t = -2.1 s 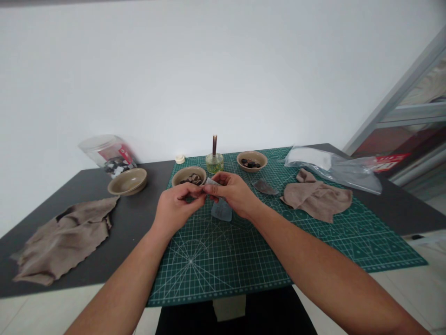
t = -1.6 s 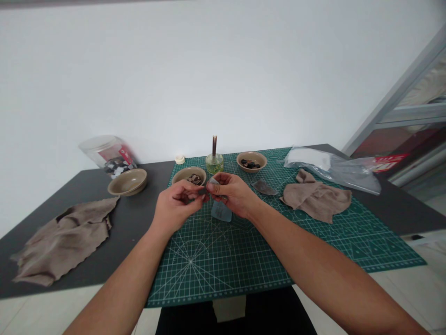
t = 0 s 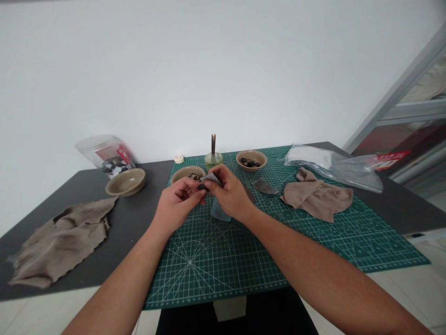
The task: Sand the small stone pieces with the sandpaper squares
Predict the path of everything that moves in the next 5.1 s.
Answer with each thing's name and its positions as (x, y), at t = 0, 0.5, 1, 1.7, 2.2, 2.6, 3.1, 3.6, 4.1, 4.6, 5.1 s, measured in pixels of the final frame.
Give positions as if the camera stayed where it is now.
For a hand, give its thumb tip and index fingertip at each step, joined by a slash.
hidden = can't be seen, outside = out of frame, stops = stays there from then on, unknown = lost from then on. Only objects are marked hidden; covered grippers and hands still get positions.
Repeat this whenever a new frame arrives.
grey sandpaper square: (211, 180) (212, 183) (212, 183) (212, 179) (211, 179) (210, 178) (207, 178) (208, 177) (204, 182) (210, 180) (200, 190)
small dark stone piece: (202, 186) (200, 185) (200, 185) (201, 188) (201, 187) (201, 187) (200, 187) (202, 189) (197, 185) (192, 181) (185, 185)
left hand: (205, 193)/(201, 191) (205, 192)/(199, 191) (204, 192)/(200, 191) (206, 195)/(202, 190) (203, 195)/(201, 189) (201, 195)/(199, 191) (201, 194)/(198, 192) (203, 197)/(199, 196) (205, 197)/(200, 199) (195, 186)/(187, 184) (191, 189)/(182, 186)
right hand: (204, 182)/(209, 179) (206, 184)/(209, 182) (205, 185)/(208, 182) (206, 181)/(209, 180) (203, 181)/(208, 180) (205, 182)/(208, 180) (203, 182)/(209, 179) (204, 182)/(210, 178) (201, 185)/(211, 181) (207, 178)/(216, 179) (195, 198)/(203, 191)

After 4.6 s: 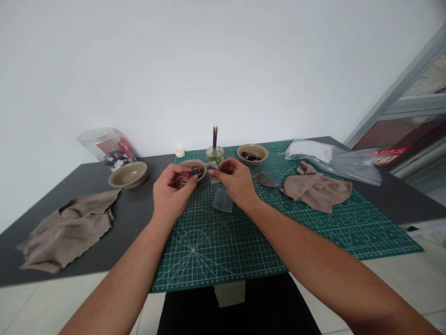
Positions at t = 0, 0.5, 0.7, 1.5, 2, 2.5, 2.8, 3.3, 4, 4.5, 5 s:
grey sandpaper square: (213, 171) (203, 180) (203, 182) (186, 206) (191, 207) stops
small dark stone piece: (194, 172) (189, 175) (188, 174) (174, 169) (181, 168) (181, 168) (180, 167) (184, 170) (187, 170) (193, 170) (193, 170)
bunch of thin wooden-handled brushes: (215, 139) (215, 139) (215, 139) (215, 139) (215, 139) (215, 139) (214, 137) (215, 130) (232, 146) (230, 151) (227, 154)
left hand: (198, 177)/(190, 175) (195, 180)/(186, 176) (193, 179)/(185, 176) (179, 170)/(174, 168) (186, 171)/(182, 163) (183, 171)/(187, 165) (182, 171)/(185, 163) (187, 172)/(188, 163) (192, 173)/(185, 167) (198, 176)/(190, 168) (198, 176)/(191, 168)
right hand: (209, 169)/(218, 171) (198, 188)/(205, 182) (198, 190)/(206, 185) (192, 213)/(185, 209) (210, 178)/(210, 178) (213, 140)/(222, 131) (210, 138)/(213, 142) (209, 131)/(215, 138) (236, 138)/(236, 143) (235, 143)/(232, 148) (231, 145)/(230, 151)

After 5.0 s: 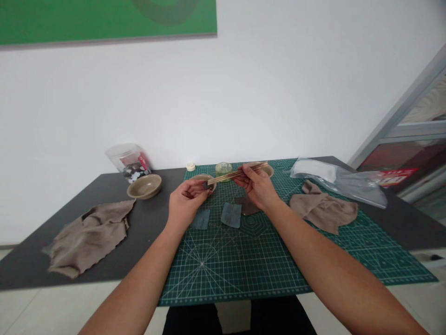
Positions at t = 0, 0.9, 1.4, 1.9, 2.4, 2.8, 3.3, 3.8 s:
small dark stone piece: (206, 186) (207, 187) (204, 185) (203, 185) (202, 185) (204, 189) (206, 191) (258, 167)
bunch of thin wooden-handled brushes: (238, 173) (237, 174) (243, 155) (237, 150) (228, 152) (226, 157) stops
left hand: (211, 192)/(204, 184) (211, 192)/(204, 184) (209, 190)/(201, 183) (208, 190)/(201, 183) (206, 190)/(201, 182) (207, 192)/(205, 186) (209, 196)/(209, 189) (200, 190)/(202, 189)
right hand: (241, 165)/(239, 170) (243, 164)/(241, 170) (239, 152)/(237, 155) (231, 148)/(232, 153) (222, 154)/(226, 159) (215, 175)/(223, 171) (208, 194)/(211, 192) (253, 170)/(258, 169)

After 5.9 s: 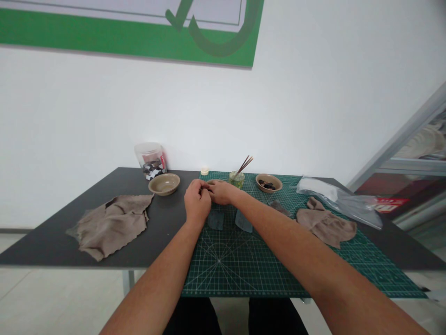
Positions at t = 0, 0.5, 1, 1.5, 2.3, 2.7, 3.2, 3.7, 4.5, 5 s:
handful of small dark stones: hidden hidden (216, 176) (191, 184) (193, 192) (193, 193) (194, 192) (192, 191) (190, 189) (192, 192)
right hand: (205, 194)/(202, 190) (207, 189)/(208, 186) (218, 166)/(213, 169) (184, 182)/(186, 183) (205, 190)/(207, 190) (205, 187)/(208, 188) (207, 183)/(209, 187) (186, 176)/(190, 179) (191, 182)/(191, 180) unknown

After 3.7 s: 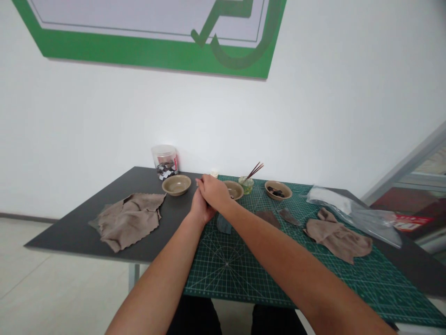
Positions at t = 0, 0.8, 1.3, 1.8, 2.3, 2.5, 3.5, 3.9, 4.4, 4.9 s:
left hand: (205, 181)/(215, 182) (199, 184)/(206, 184) (198, 184)/(205, 185) (198, 183)/(206, 185) stops

